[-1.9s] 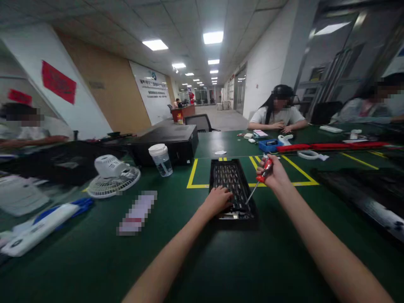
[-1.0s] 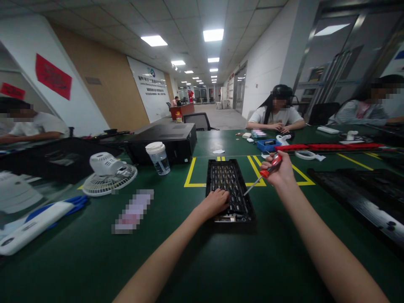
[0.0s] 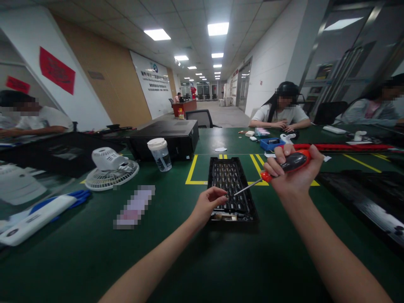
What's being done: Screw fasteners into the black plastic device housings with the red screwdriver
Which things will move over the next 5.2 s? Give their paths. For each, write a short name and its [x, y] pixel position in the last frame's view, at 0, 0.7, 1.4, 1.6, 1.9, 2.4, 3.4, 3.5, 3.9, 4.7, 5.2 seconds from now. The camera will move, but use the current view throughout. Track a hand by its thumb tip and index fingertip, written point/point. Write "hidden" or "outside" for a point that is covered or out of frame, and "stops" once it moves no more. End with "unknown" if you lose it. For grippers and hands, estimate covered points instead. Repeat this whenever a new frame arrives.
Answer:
red and black screwdriver: [282, 168] [277, 170] [281, 171] [280, 172] [276, 172] [276, 171] [246, 177] [245, 178] [243, 178] [240, 179] [238, 181]
left hand: [227, 198]/[226, 195] [227, 202]/[227, 199] [229, 204]/[228, 202] [228, 204]/[228, 201] [227, 201]/[228, 201] [228, 203]/[230, 203] [208, 196]/[213, 190] stops
right hand: [311, 145]/[292, 156] [304, 148]/[287, 159] [310, 148]/[291, 160] [310, 149]/[290, 162] [305, 149]/[285, 161] [306, 151]/[284, 162] [256, 158]/[246, 168] [254, 160]/[243, 169] [252, 160]/[241, 170] [248, 162]/[239, 172] [246, 164]/[236, 174]

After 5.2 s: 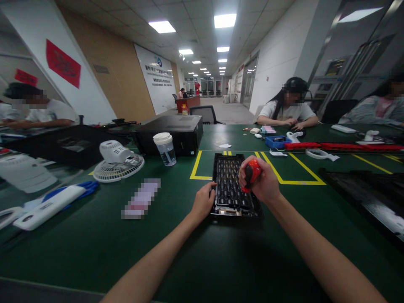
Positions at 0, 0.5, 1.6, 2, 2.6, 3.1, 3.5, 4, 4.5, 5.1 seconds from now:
right hand: [258, 159]/[247, 168] [257, 158]/[247, 168] [247, 163]/[250, 168] [245, 165]/[252, 167] [247, 165]/[249, 165] [257, 159]/[245, 163] [256, 157]/[244, 162] [253, 158]/[246, 162] [251, 161]/[249, 162] [250, 163]/[254, 163]

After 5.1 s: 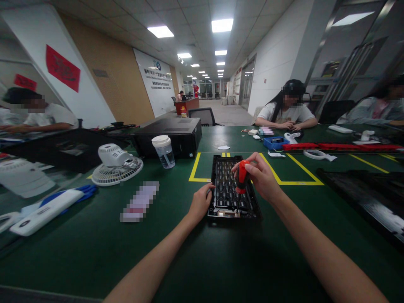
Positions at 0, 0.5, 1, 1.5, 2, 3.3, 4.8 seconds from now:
right hand: [246, 165]/[250, 165] [242, 168]/[250, 166] [241, 171]/[251, 165] [240, 172]/[246, 161] [239, 172]/[244, 164] [237, 172]/[253, 165] [249, 165]/[245, 167]

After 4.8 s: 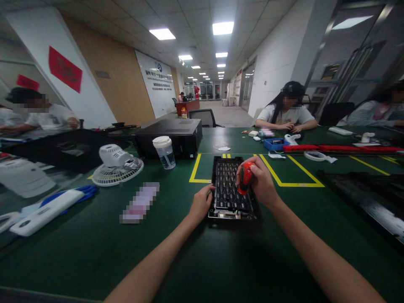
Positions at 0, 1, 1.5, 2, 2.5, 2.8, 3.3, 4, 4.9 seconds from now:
right hand: [250, 166]/[246, 168] [247, 167]/[248, 169] [245, 168]/[250, 168] [241, 171]/[252, 168] [241, 172]/[252, 168] [241, 172]/[252, 168] [239, 173]/[252, 167] [246, 170]/[241, 161] [253, 166]/[242, 165]

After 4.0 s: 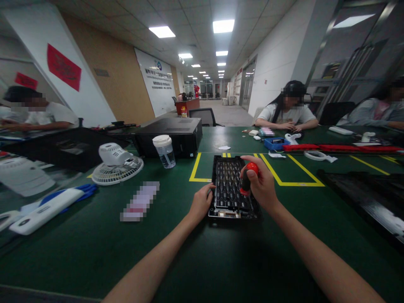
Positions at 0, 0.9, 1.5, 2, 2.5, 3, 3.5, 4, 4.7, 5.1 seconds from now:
right hand: [247, 169]/[242, 160] [254, 165]/[243, 164] [252, 164]/[242, 164] [251, 165]/[243, 165] [249, 166]/[243, 166] [248, 167]/[244, 168] [247, 167]/[246, 169] [246, 167]/[250, 171] [249, 166]/[252, 170] [251, 167]/[255, 171]

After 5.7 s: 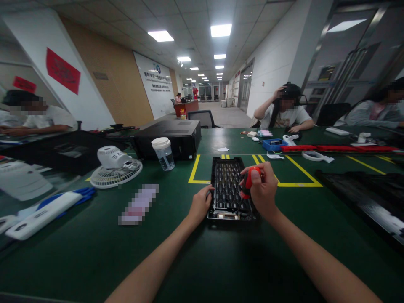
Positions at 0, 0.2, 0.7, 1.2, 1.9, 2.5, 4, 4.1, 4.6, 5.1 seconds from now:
right hand: [252, 170]/[250, 173] [260, 169]/[252, 174] [253, 170]/[246, 169] [246, 172]/[234, 171] [246, 173]/[239, 172] [246, 173]/[241, 173] [243, 172]/[251, 171] stops

